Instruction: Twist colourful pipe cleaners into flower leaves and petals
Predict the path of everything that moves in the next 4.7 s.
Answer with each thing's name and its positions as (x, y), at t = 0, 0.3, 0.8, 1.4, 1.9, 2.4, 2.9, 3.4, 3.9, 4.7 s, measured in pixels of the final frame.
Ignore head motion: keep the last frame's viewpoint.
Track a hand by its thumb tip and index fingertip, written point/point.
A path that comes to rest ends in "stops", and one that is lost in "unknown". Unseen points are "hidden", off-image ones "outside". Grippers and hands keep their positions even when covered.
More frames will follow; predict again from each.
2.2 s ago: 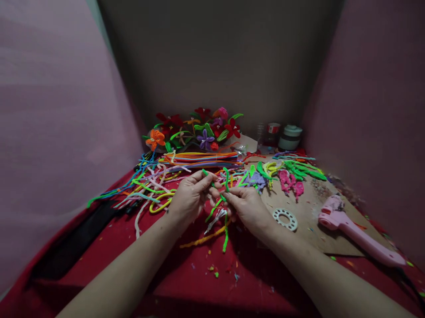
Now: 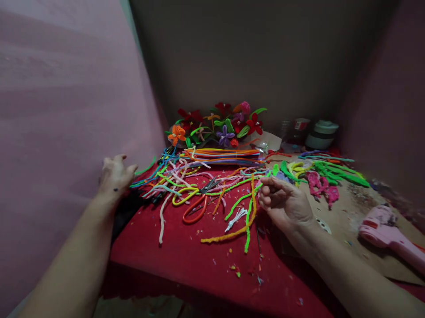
green pipe cleaner: (162, 179) (140, 178) stops
green pipe cleaner: (236, 185) (236, 185) (237, 178) (223, 155) (230, 149) (297, 163) (280, 170) (245, 176) (247, 183) (269, 171)
green pipe cleaner: (244, 197) (244, 197) (244, 197) (244, 197) (244, 197) (244, 197) (244, 197) (244, 197) (244, 197) (253, 187)
right hand: (272, 178)/(266, 181) (262, 187)/(266, 205) (235, 228)/(241, 241) (235, 231)/(239, 244) (241, 205)/(237, 207) (296, 159)/(287, 166) (289, 161)/(283, 167) (272, 173)/(268, 177) (267, 177)/(263, 181) (295, 160)/(290, 163)

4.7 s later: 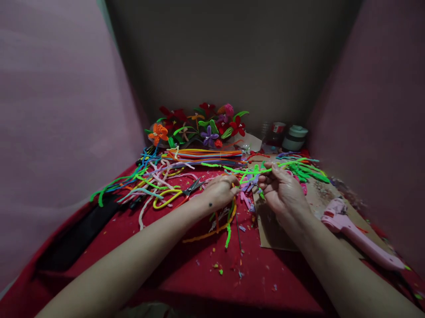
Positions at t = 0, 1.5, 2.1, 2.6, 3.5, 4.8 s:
green pipe cleaner: (250, 172) (265, 170) (242, 202) (234, 203) (224, 212) (221, 177)
green pipe cleaner: (236, 188) (224, 190) (230, 187) (222, 196) (224, 185) (224, 176)
left hand: (239, 190)/(239, 189) (235, 176)/(230, 182) (239, 182)/(236, 178) (241, 183)/(236, 182) (234, 182)/(234, 175) (234, 181)/(231, 186)
right hand: (272, 162)/(268, 165) (287, 157)/(285, 157) (254, 173)/(250, 174) (242, 184)/(243, 183) (225, 206)/(226, 202) unknown

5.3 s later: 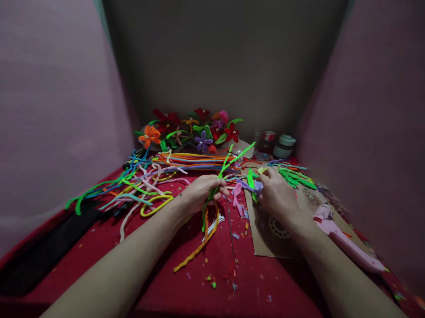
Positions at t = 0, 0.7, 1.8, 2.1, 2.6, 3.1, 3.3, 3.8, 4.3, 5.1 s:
green pipe cleaner: (218, 182) (232, 197) (237, 188) (238, 189) (238, 190) (236, 192) (237, 193) (244, 191) (237, 192) (236, 196)
green pipe cleaner: (220, 178) (224, 178) (239, 190) (240, 191) (239, 194) (239, 198) (239, 199) (244, 202) (244, 203) (239, 208)
lavender pipe cleaner flower with green leaves: (255, 184) (266, 184) stops
left hand: (225, 183)/(228, 186) (229, 183)/(231, 188) (237, 190)/(237, 188) (239, 196)/(242, 190) (240, 198)/(243, 190) (238, 198)/(237, 201) (235, 197)/(239, 196) (239, 203)/(243, 195) (233, 196)/(240, 187) (240, 195)/(234, 201)
right hand: (263, 188)/(254, 185) (243, 181)/(246, 183) (241, 193)/(242, 188) (240, 187)/(243, 186) (236, 191)/(239, 192) (235, 195)/(237, 197) (236, 195)/(237, 197) (242, 197)/(244, 194) (238, 199)/(238, 197) (236, 206)/(228, 194)

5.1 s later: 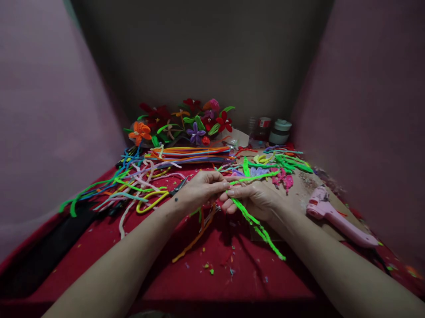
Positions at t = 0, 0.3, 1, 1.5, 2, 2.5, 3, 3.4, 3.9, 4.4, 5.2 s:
left hand: (233, 185)/(227, 191) (229, 187)/(227, 190) (230, 191)/(224, 194) (231, 194)/(228, 193) (234, 192)/(228, 192) (232, 187)/(230, 188) (233, 190)/(230, 191) (232, 187)/(228, 190) (230, 188)/(227, 187) (228, 188)/(224, 189) (228, 183)/(232, 179)
right hand: (230, 196)/(221, 185) (233, 197)/(221, 181) (228, 193)/(220, 177) (227, 195)/(221, 172) (228, 194)/(221, 173) (231, 189)/(222, 178) (232, 190)/(222, 182) (230, 190)/(223, 186) (227, 185)/(231, 188) (231, 183)/(235, 184) (229, 190)/(235, 194)

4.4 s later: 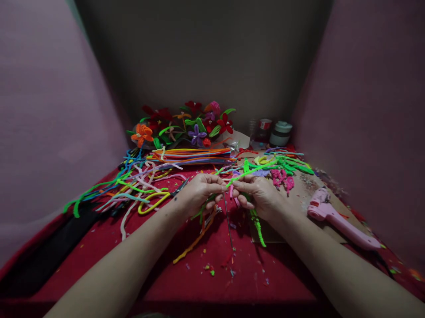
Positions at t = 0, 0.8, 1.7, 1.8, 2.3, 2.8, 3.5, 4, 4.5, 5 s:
green pipe cleaner: (228, 185) (231, 185) (223, 184) (221, 184) (220, 182) (221, 188) (219, 184) (212, 191) (214, 194) (216, 195)
green pipe cleaner: (239, 194) (237, 192) (225, 187) (223, 186) (222, 184) (223, 190) (220, 187) (215, 196) (217, 200) (218, 200)
left hand: (228, 189)/(225, 190) (229, 184)/(233, 181) (227, 173)/(220, 183) (223, 169)/(219, 178) (223, 170)/(218, 180) (206, 158)/(203, 166) (223, 174)/(218, 185) (205, 163)/(203, 168) (211, 167)/(208, 173) (212, 169)/(211, 174)
right hand: (232, 184)/(236, 185) (230, 191)/(236, 195) (222, 192)/(225, 198) (223, 189)/(220, 194) (223, 188)/(227, 199) (222, 194)/(222, 203) (220, 191)/(215, 198) (216, 211)/(211, 215) (219, 216)/(209, 208) (221, 215)/(210, 208)

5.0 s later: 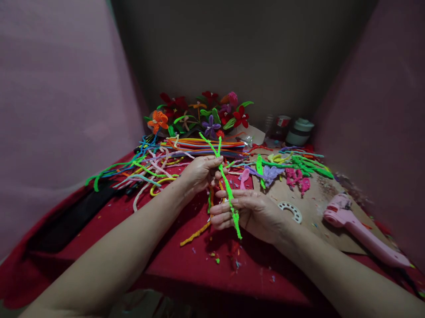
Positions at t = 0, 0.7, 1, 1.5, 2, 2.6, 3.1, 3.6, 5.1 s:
green pipe cleaner: (227, 185) (228, 187) (237, 185) (238, 183) (246, 182) (242, 187) (234, 198) (245, 182) (243, 179)
green pipe cleaner: (229, 191) (230, 193) (240, 189) (241, 189) (247, 184) (244, 189) (235, 199) (246, 183) (245, 184)
left hand: (225, 160)/(224, 165) (229, 161)/(226, 167) (240, 170)/(232, 177) (242, 173)/(234, 178) (241, 179)/(247, 179) (234, 186)/(238, 191) (231, 197)/(226, 201) (237, 179)/(237, 181) (242, 174)/(232, 183)
right hand: (232, 205)/(221, 197) (232, 198)/(219, 192) (237, 184)/(232, 186) (238, 187)/(233, 189) (246, 184)/(245, 185) (243, 195)/(249, 199) (235, 201)/(242, 212) (246, 183)/(253, 198) (244, 188)/(244, 187)

